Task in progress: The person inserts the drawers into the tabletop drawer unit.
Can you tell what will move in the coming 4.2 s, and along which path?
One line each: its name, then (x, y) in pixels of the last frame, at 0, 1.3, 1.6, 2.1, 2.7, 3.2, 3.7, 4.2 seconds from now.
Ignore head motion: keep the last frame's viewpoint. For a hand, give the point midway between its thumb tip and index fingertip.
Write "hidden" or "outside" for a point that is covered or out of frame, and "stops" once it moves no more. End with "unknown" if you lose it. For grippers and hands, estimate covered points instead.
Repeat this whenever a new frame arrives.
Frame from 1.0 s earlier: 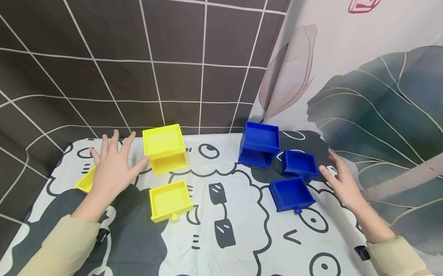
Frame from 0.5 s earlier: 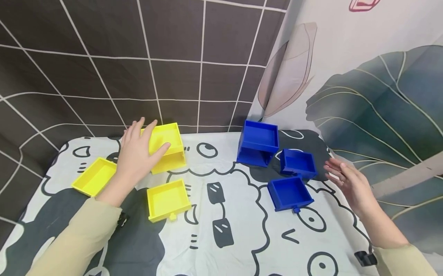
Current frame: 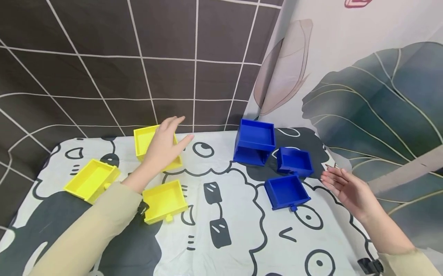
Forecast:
blue drawer with knob: (287, 192) (287, 192) (287, 192) (287, 192) (287, 192) (287, 191) (283, 183) (267, 173)
left hand: (190, 126) (240, 124) (245, 124) (247, 125) (248, 125) (246, 125) stops
right hand: (339, 172) (315, 208) (308, 208) (303, 207) (299, 208) (297, 206) (293, 198) (275, 188)

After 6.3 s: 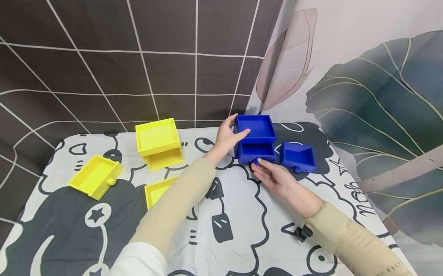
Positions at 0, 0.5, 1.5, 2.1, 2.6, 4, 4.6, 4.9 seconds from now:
right hand: (261, 160) (261, 151) (267, 158) (283, 169) (297, 175) (301, 168) (301, 171) (297, 176)

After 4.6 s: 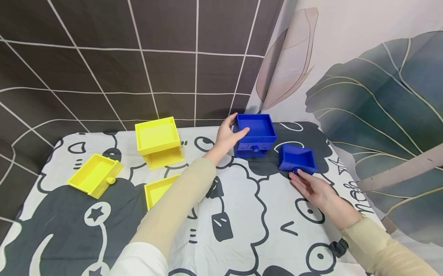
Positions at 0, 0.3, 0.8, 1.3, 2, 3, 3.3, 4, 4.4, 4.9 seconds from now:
blue drawer with knob: (298, 159) (293, 162) (281, 168) (265, 168) (255, 164) (254, 163) (253, 161) (253, 157) (252, 155) (251, 153)
right hand: (301, 171) (297, 175) (285, 183) (269, 182) (259, 176) (258, 174) (257, 171) (256, 162) (256, 157) (256, 155)

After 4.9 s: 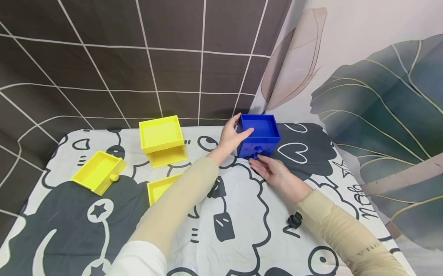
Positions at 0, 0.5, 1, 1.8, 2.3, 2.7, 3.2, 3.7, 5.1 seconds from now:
yellow drawer with knob: (161, 189) (161, 189) (161, 189) (161, 189) (161, 189) (161, 189) (161, 189) (168, 194) (163, 172)
left hand: (249, 120) (246, 122) (224, 131) (204, 179) (198, 210) (188, 224) (176, 216) (179, 210) (173, 187)
right hand: (260, 156) (264, 157) (254, 144) (213, 127) (197, 124) (188, 121) (177, 122) (177, 123) (183, 124)

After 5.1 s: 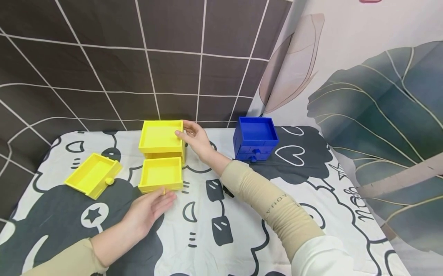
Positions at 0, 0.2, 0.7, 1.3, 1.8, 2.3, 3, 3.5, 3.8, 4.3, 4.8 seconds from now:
yellow drawer with knob: (161, 175) (161, 171) (161, 169) (161, 167) (163, 165) (164, 164) (164, 160) (163, 156) stops
left hand: (170, 190) (170, 186) (169, 183) (170, 180) (170, 176) (171, 175) (171, 167) (171, 161) (170, 156) (152, 168) (137, 175)

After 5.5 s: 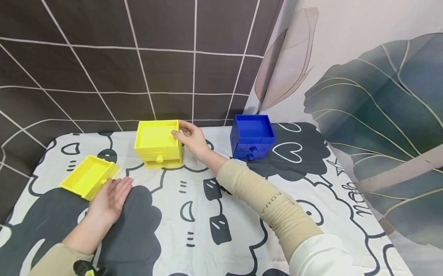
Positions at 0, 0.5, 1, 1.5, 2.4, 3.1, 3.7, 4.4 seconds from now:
yellow drawer with knob: (89, 177) (89, 176) (89, 178) (98, 179) (131, 186) (151, 183) (159, 177) (160, 174)
left hand: (116, 174) (108, 174) (105, 175) (114, 180) (143, 195) (161, 196) (167, 190) (166, 186)

